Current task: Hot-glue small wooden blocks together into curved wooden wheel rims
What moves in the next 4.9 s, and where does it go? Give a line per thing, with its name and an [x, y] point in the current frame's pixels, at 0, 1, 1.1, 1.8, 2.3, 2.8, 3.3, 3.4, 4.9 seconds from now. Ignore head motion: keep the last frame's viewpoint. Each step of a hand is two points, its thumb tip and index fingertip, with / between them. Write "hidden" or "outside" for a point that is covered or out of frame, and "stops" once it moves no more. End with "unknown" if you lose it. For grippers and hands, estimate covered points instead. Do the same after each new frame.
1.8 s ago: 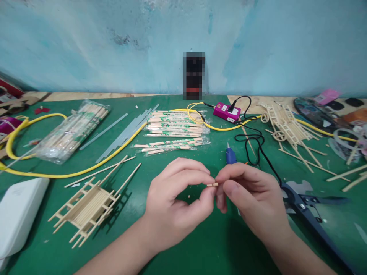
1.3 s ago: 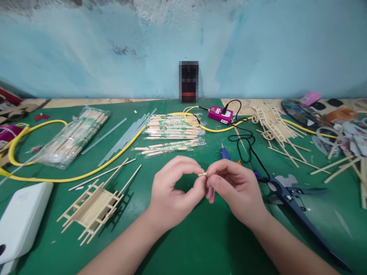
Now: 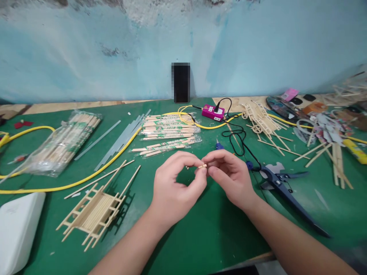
blue hot glue gun: [220, 147] [220, 147] [220, 147] [220, 147] [220, 147] [220, 147] [220, 147] [220, 147] [248, 158]
short strip of glued wooden blocks: [202, 166] [207, 170] [207, 169] [208, 169] [209, 170] [208, 171] [208, 170] [208, 168] [216, 173]
left hand: [202, 168]/[207, 171] [203, 170]/[210, 169] [204, 170]/[210, 169] [206, 172]/[210, 169] [207, 173]/[211, 170] [208, 173]/[212, 171] [207, 172]/[212, 170] [206, 171]/[213, 166] [227, 175]/[219, 173]
right hand: [206, 166]/[206, 163] [209, 168]/[207, 167] [209, 167]/[208, 166] [209, 168]/[208, 168] [210, 171]/[209, 170] [210, 171]/[209, 169] [211, 172]/[210, 171] [211, 170]/[209, 169] [218, 168]/[223, 162]

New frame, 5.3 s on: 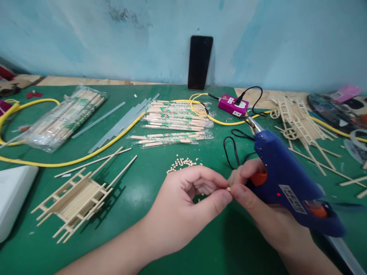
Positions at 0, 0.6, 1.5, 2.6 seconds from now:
blue hot glue gun: [288, 180] [285, 189] [281, 201] hidden
short strip of glued wooden blocks: [229, 189] [206, 168] [208, 174] [210, 177]
left hand: [243, 208]/[231, 191] [209, 173]/[210, 170] [209, 180]/[210, 177] [210, 180]/[212, 178]

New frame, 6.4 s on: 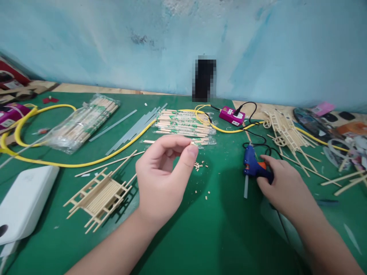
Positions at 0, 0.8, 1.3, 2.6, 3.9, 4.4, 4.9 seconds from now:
short strip of glued wooden blocks: [193, 144] [199, 146] [218, 164] [233, 178] stops
tiny wooden block: hidden hidden [230, 170] [237, 177] stops
left hand: [194, 145]/[196, 144] [202, 148]/[199, 147] [219, 165]/[218, 164] [257, 170]/[235, 162] [235, 192]/[233, 184] [234, 192]/[233, 185] [235, 187]/[235, 181]
right hand: [261, 172]/[259, 157] [199, 193]/[196, 199] [228, 170]/[231, 170] [233, 180]/[239, 178] [230, 181]/[237, 180] [227, 181]/[235, 179] [232, 182]/[236, 178]

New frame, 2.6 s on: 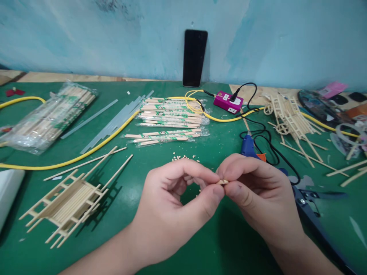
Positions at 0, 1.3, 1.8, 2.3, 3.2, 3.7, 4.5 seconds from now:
short strip of glued wooden blocks: [221, 183] [221, 185] [221, 185] [221, 183] [222, 184] [219, 178] [218, 170]
tiny wooden block: [226, 182] [225, 185] [225, 185] [225, 183] [226, 184] [224, 178] [222, 169]
left hand: [254, 173]/[225, 160] [225, 198]/[221, 190] [224, 198]/[221, 192] [224, 192]/[224, 186] [224, 189]/[224, 185] [221, 180]/[225, 178] [221, 174]/[215, 173]
right hand: [222, 185]/[229, 183] [217, 187]/[226, 187] [214, 186]/[224, 185] [222, 185]/[225, 183] [221, 185]/[224, 184] [225, 179]/[227, 177] [221, 172]/[221, 165]

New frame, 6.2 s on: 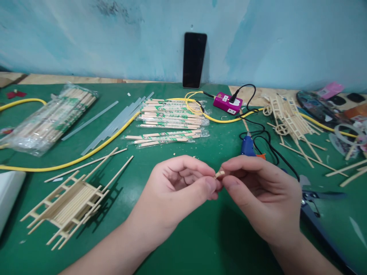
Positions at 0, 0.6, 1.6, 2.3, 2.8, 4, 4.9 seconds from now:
short strip of glued wooden blocks: [219, 174] [217, 169] [222, 169] [230, 164] [223, 171] [249, 147] [222, 168]
tiny wooden block: [222, 173] [218, 165] [224, 166] [231, 157] [223, 165] [250, 140] [223, 161]
left hand: [221, 177]/[216, 178] [229, 185]/[209, 172] [232, 194]/[226, 174] [195, 165]/[186, 153] [217, 173]/[220, 171] [212, 181]/[206, 199] [219, 181]/[224, 195]
right hand: [221, 178]/[224, 168] [218, 175]/[218, 175] [219, 171]/[220, 174] [230, 164]/[226, 168] [225, 170]/[220, 181] [246, 145]/[242, 154] [222, 169]/[218, 175]

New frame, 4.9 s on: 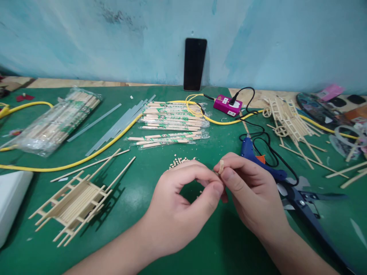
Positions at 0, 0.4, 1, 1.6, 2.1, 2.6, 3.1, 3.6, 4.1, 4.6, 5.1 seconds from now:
short strip of glued wooden blocks: [221, 168] [248, 143] [235, 154] [223, 167] [219, 168] [214, 171] [231, 158] [238, 148] [238, 148] [236, 148] [232, 154]
tiny wooden block: [222, 162] [248, 137] [234, 148] [222, 161] [218, 163] [212, 167] [229, 153] [237, 144] [236, 143] [235, 144] [230, 150]
left hand: [219, 181]/[223, 194] [225, 232]/[219, 249] [209, 161]/[201, 161] [191, 158]/[201, 157] [211, 176]/[214, 171] [205, 176]/[214, 182] [204, 182]/[211, 189] [215, 166]/[217, 196] [231, 199]/[211, 185] [204, 162]/[192, 192] [190, 180]/[186, 219]
right hand: [221, 170]/[217, 175] [243, 143]/[239, 149] [233, 153]/[229, 161] [225, 168]/[219, 174] [221, 169]/[215, 173] [216, 173]/[211, 178] [232, 158]/[225, 162] [238, 149]/[231, 156] [238, 148]/[231, 154] [237, 148]/[231, 155] [233, 155]/[226, 162]

